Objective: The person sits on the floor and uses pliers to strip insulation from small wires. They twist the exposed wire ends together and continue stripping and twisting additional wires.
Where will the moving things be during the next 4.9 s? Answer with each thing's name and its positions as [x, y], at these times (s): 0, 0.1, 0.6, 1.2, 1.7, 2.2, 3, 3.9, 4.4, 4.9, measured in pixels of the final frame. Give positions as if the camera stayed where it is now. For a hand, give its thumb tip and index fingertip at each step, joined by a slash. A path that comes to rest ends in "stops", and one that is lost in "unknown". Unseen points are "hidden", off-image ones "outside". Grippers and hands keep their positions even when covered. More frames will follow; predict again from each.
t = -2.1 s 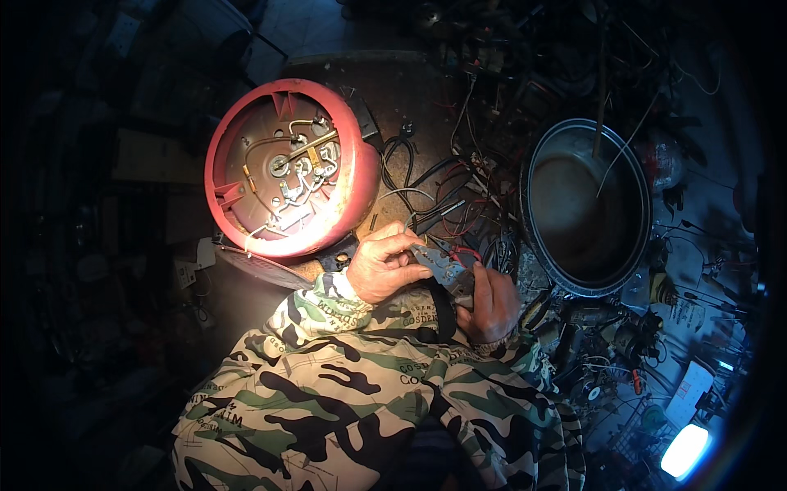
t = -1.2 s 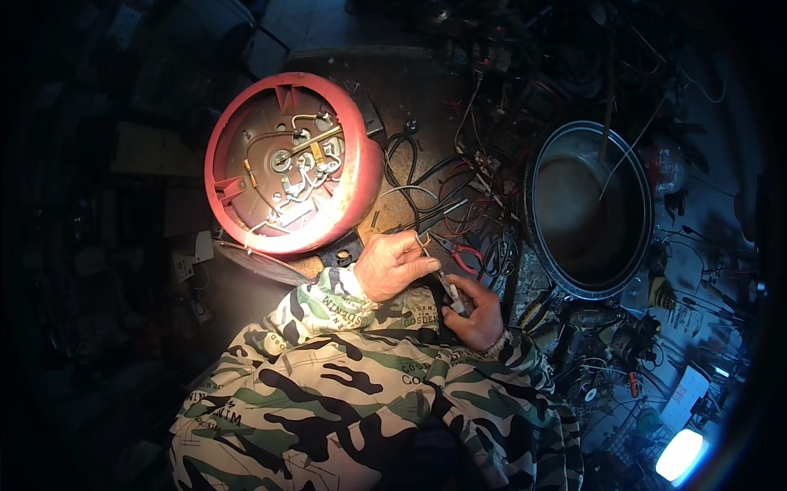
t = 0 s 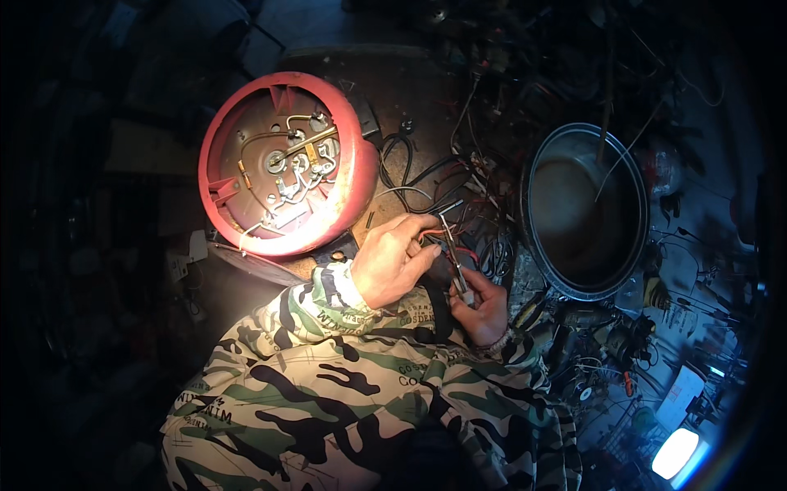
metal wire stripper pliers: [457, 269] [458, 269] [452, 271] [453, 272] [453, 271] [447, 282] [489, 257] hidden hidden hidden
short red wire: [433, 232] [432, 232] [430, 235] [423, 238] hidden hidden hidden [424, 238] [430, 241] [424, 248]
left hand: [430, 246]/[432, 220] [433, 248]/[435, 226] [425, 240]/[426, 231] [424, 241]/[426, 226] [419, 245]/[419, 258] [441, 259]/[409, 257] [427, 249]/[399, 252] [419, 240]/[427, 234] [418, 241]/[418, 235] [415, 246]/[416, 243]
right hand: [452, 301]/[453, 269] [450, 301]/[452, 268] [445, 304]/[447, 270] [451, 297]/[459, 264] [459, 298]/[472, 260] [444, 305]/[447, 272] [474, 279]/[493, 246] [423, 251]/[430, 233] [438, 249]/[438, 243] [430, 255]/[432, 249]

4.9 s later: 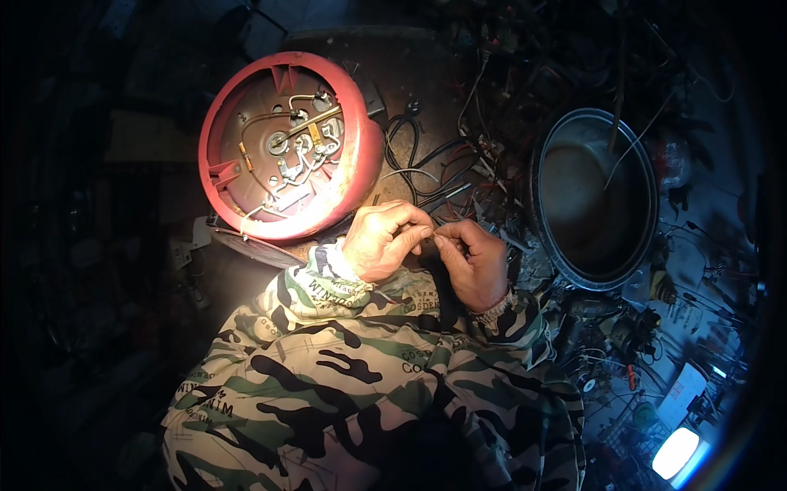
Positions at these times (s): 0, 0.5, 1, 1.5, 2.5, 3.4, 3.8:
thin grey-white wire: hidden hidden [405, 230] [435, 203] stops
left hand: [425, 231]/[426, 228] [381, 301]/[392, 276] [387, 252]/[393, 242] [417, 222]/[422, 213] [424, 225]/[424, 214] stops
right hand: [440, 240]/[442, 234] [472, 245]/[471, 237] [454, 246]/[452, 238] [446, 227]/[444, 221] [439, 229]/[440, 224] stops

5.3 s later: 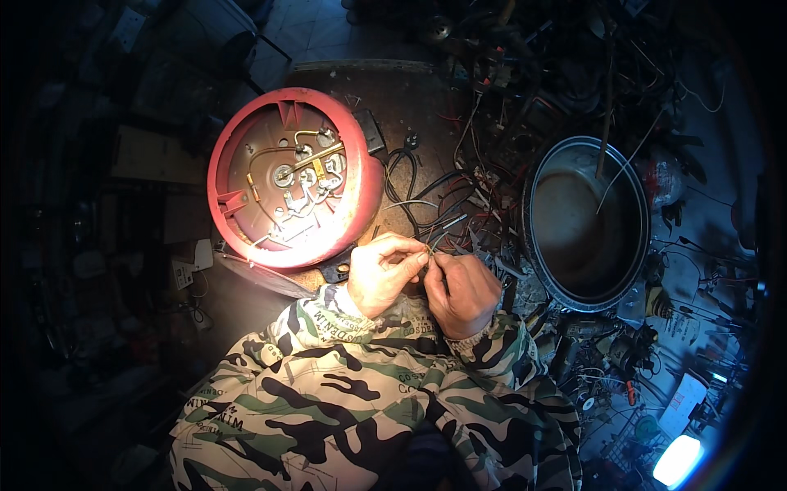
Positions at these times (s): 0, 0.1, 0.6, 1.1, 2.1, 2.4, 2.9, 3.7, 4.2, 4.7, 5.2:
thin grey-white wire: [437, 238] [437, 238] [437, 239] [437, 239] [439, 244] [439, 244] [439, 247] [433, 254] [432, 259] stops

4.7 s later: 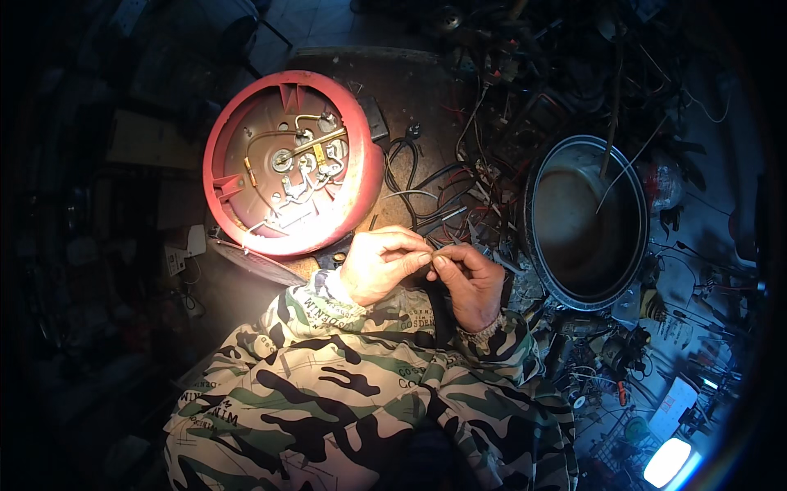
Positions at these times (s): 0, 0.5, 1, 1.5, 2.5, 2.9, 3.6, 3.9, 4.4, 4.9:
short red wire: hidden hidden [439, 274] [433, 291] [429, 287] [429, 282] [429, 284] [430, 289] [432, 288] [441, 272]
left hand: [423, 262]/[428, 248] [427, 261]/[427, 250] [423, 266]/[423, 260] [422, 275]/[426, 267] stops
right hand: [439, 260]/[434, 255] [442, 258]/[436, 257] [443, 264]/[440, 253] [448, 283]/[437, 262] [442, 282]/[441, 275] [448, 281]/[442, 264] [447, 280]/[442, 264] [440, 285]/[441, 277] [444, 284]/[442, 270] [436, 280]/[435, 269]

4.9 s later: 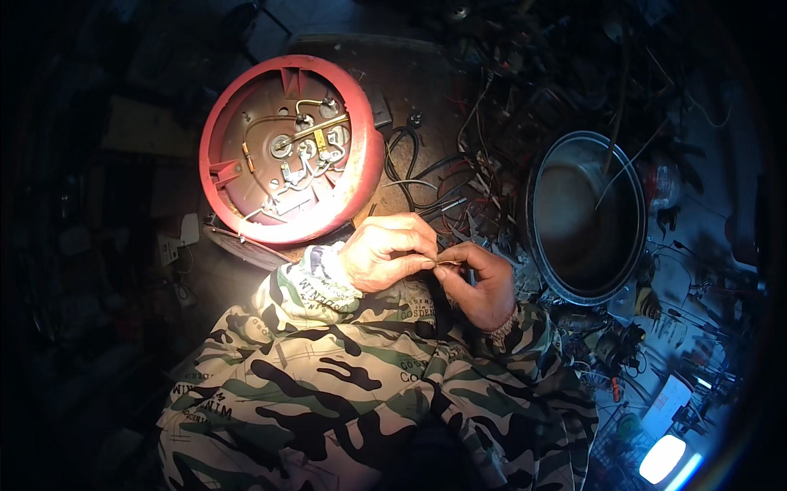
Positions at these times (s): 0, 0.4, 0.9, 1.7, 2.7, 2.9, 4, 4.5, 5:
short red wire: [448, 263] [446, 293] [415, 270] [407, 278] [418, 280] [417, 273] [427, 285] [426, 278] [428, 272]
thin grey-white wire: hidden hidden [415, 263] [406, 269] [416, 272] [426, 260] [437, 267] [430, 251] hidden
left hand: [428, 264]/[432, 256] [410, 286]/[430, 277] [397, 256]/[402, 274] [393, 265]/[398, 290] [409, 279]/[405, 267] [403, 273]/[407, 277] [413, 276]/[412, 264] [413, 265]/[416, 254] [414, 267]/[418, 258]
right hand: [441, 272]/[440, 260] [441, 274]/[436, 281] [433, 277]/[436, 269] [420, 283]/[423, 274] [423, 284]/[424, 278] [428, 280]/[431, 273] [433, 270]/[425, 275] [427, 278]/[443, 248] [434, 273]/[436, 260]

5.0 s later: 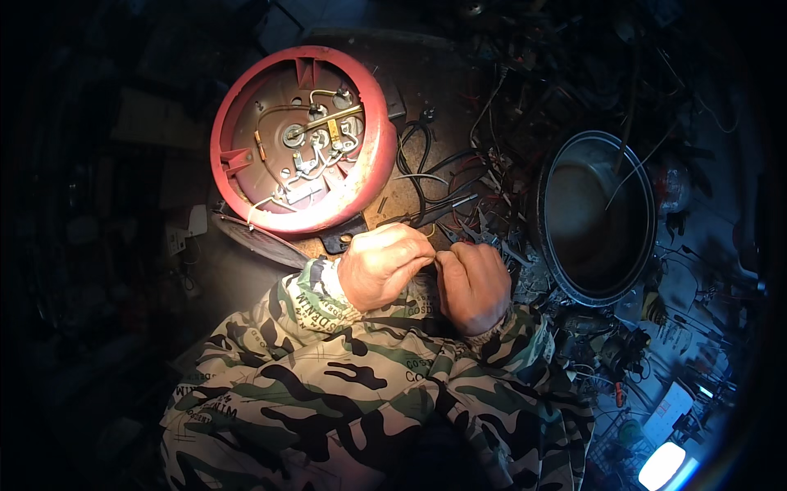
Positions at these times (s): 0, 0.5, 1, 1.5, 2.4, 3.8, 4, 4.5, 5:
thin grey-white wire: hidden hidden hidden [439, 252] [436, 259] hidden hidden [418, 262] [410, 265]
left hand: [424, 260]/[429, 251] [424, 263]/[427, 255] [425, 265]/[427, 257] [429, 263]/[430, 258] [426, 264]/[429, 254] [428, 268]/[433, 262] [425, 269]/[429, 266] [425, 269]/[417, 262] [422, 277]/[425, 271]

